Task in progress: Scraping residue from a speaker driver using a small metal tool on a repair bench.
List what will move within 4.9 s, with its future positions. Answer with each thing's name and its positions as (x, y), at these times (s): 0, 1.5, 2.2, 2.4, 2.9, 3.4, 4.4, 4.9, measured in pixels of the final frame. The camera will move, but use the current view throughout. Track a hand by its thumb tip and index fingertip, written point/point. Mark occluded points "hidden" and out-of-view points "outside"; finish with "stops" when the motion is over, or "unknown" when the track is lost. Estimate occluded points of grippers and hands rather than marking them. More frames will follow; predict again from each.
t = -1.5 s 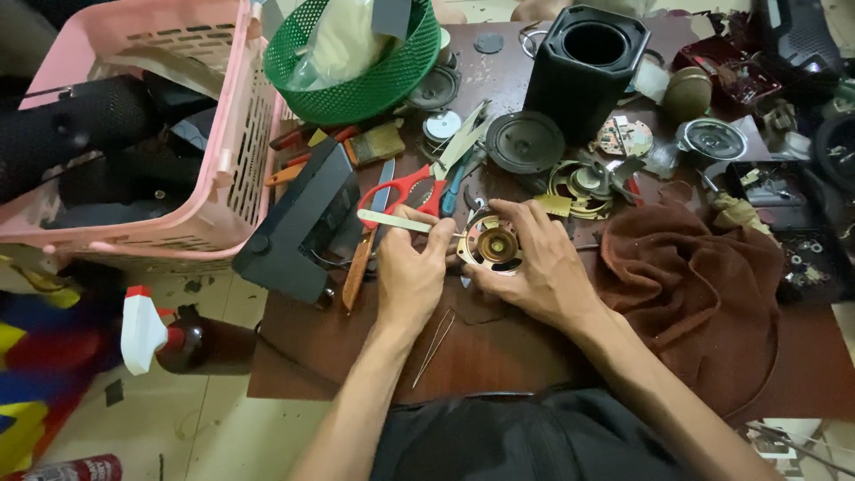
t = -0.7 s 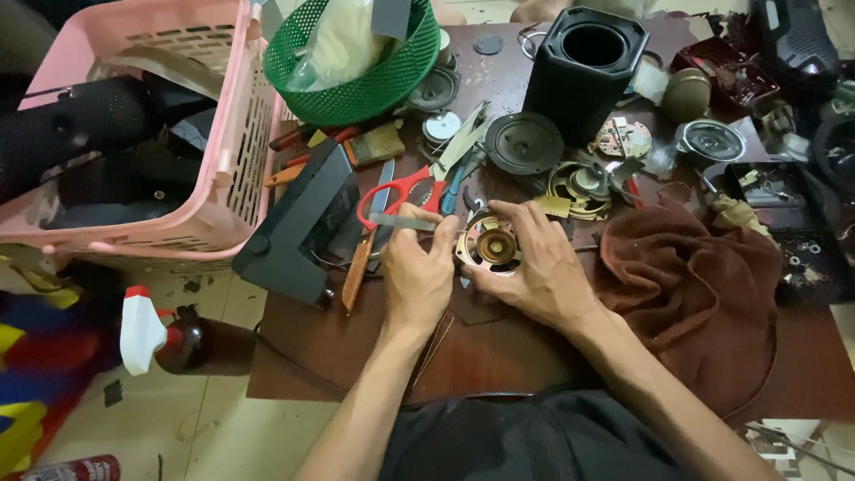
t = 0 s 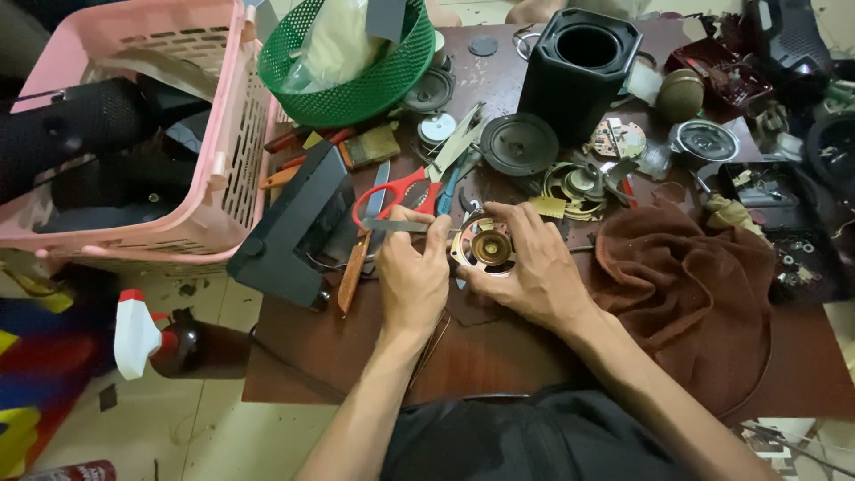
small flat metal scraping tool: (406, 226) (418, 213) (418, 220) (414, 221) (394, 226) (395, 226) (396, 229) (414, 239)
right hand: (463, 277)/(485, 204) (466, 278)/(481, 201) (464, 277)/(484, 204) (463, 278)/(484, 201) (472, 246)/(469, 203) (467, 232)/(458, 227) (527, 193)/(527, 193) (464, 269)/(505, 196)

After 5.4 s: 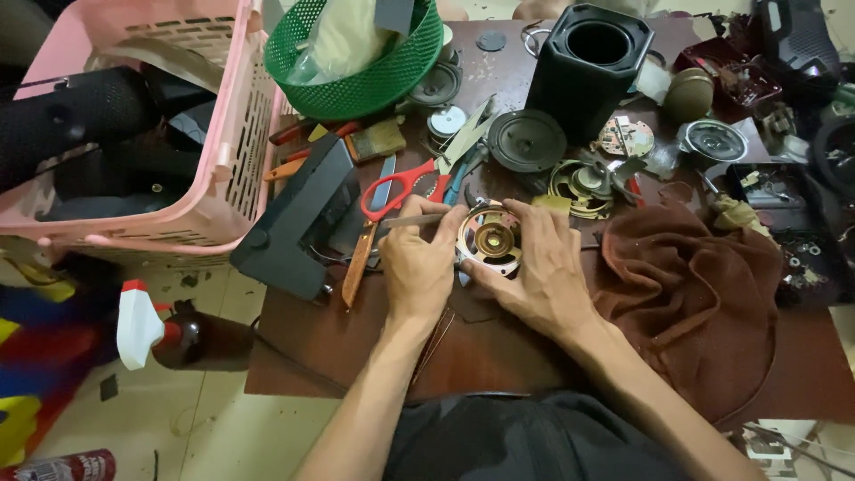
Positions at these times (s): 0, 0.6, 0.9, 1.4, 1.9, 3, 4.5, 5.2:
small flat metal scraping tool: (422, 219) (437, 210) (422, 218) (435, 208) (427, 211) (448, 255) hidden (462, 235)
left hand: (468, 209)/(458, 216) (477, 199)/(471, 208) (467, 203)/(459, 211) (475, 198)/(468, 205) (474, 201)/(464, 211) (481, 235)/(474, 245) (479, 229)/(475, 242) (483, 215)/(478, 227)
right hand: (470, 271)/(505, 200) (474, 264)/(504, 203) (470, 264)/(501, 201) (472, 261)/(505, 203) (472, 262)/(505, 204) (472, 257)/(498, 194) (468, 247)/(501, 195) (470, 250)/(499, 193)

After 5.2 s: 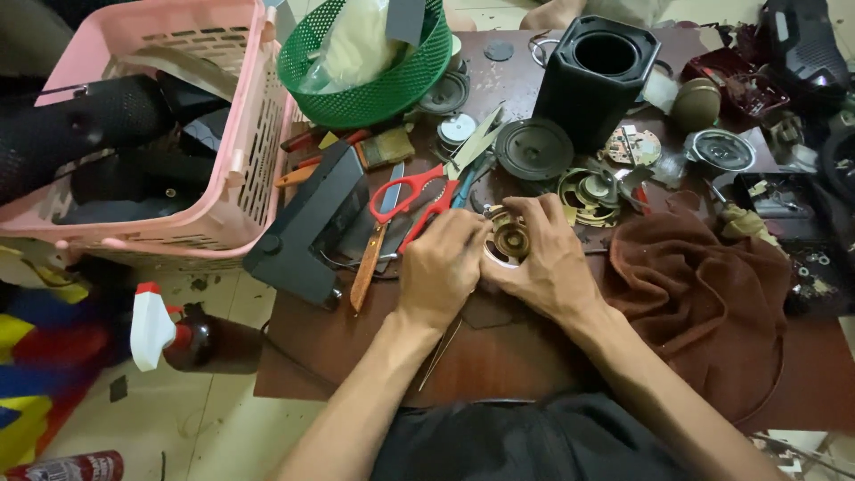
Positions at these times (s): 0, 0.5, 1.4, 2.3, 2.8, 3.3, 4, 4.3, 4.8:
small flat metal scraping tool: (470, 242) (430, 229) (459, 229) (451, 228) (454, 237) (465, 230) (472, 224) (466, 214) (457, 202)
left hand: (491, 222)/(486, 233) (473, 213)/(462, 222) (494, 227)/(485, 230) (487, 227)/(475, 231) (491, 222)/(479, 230) (486, 216)/(480, 225) (491, 214)/(486, 225) (496, 205)/(488, 214) (497, 200)/(479, 210)
right hand: (477, 256)/(506, 200) (495, 237)/(481, 215) (507, 215)/(501, 210) (534, 196)/(530, 194) (528, 212)/(549, 217) (484, 268)/(516, 205) (487, 264)/(516, 205) (487, 259)/(518, 203) (489, 257)/(520, 200)

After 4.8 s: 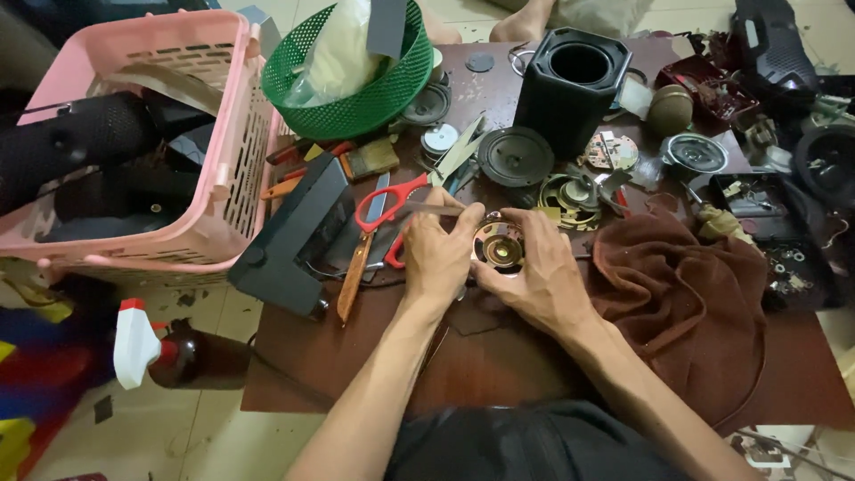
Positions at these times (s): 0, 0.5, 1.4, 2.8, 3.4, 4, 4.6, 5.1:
small flat metal scraping tool: (441, 210) (427, 215) (433, 234) (411, 231) stops
left hand: (480, 207)/(463, 217) (467, 210)/(456, 222) (479, 242)/(471, 236) (464, 231)/(460, 231) (462, 218)/(451, 223) (468, 232)/(457, 239) (462, 227)/(452, 233) (466, 231)/(456, 239)
right hand: (474, 264)/(503, 207) (479, 244)/(498, 209) (484, 225)/(479, 220) (542, 196)/(541, 193) (471, 276)/(494, 209) (476, 272)/(479, 218) (477, 275)/(477, 226) (476, 274)/(476, 225)

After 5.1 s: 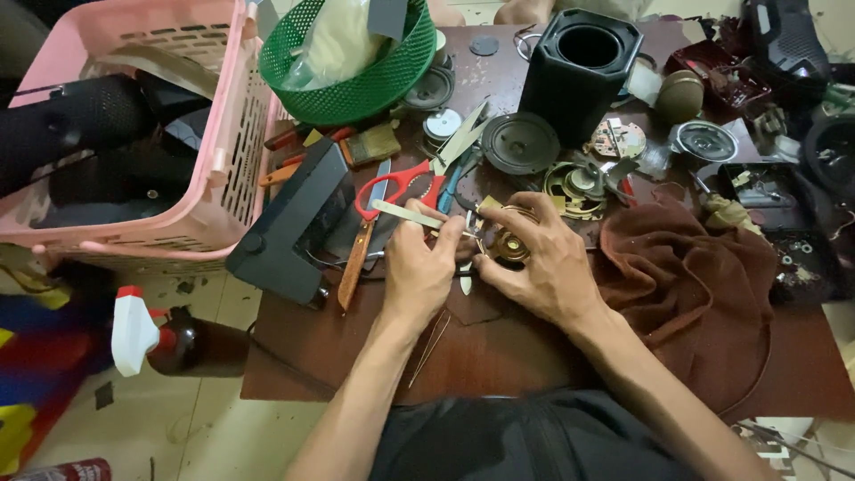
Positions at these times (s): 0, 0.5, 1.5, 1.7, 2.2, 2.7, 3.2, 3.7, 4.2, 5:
small flat metal scraping tool: (417, 218) (418, 228) (454, 250) (446, 247) (426, 244) (441, 243) (435, 226) (428, 225) (417, 228) (417, 227)
left hand: (470, 220)/(460, 228) (468, 218)/(457, 227) (481, 235)/(476, 244) (486, 236)/(478, 244) (470, 231)/(466, 241) (480, 236)/(472, 245) (473, 222)/(460, 229) (473, 224)/(460, 230) (468, 233)/(454, 238) (465, 233)/(454, 237)

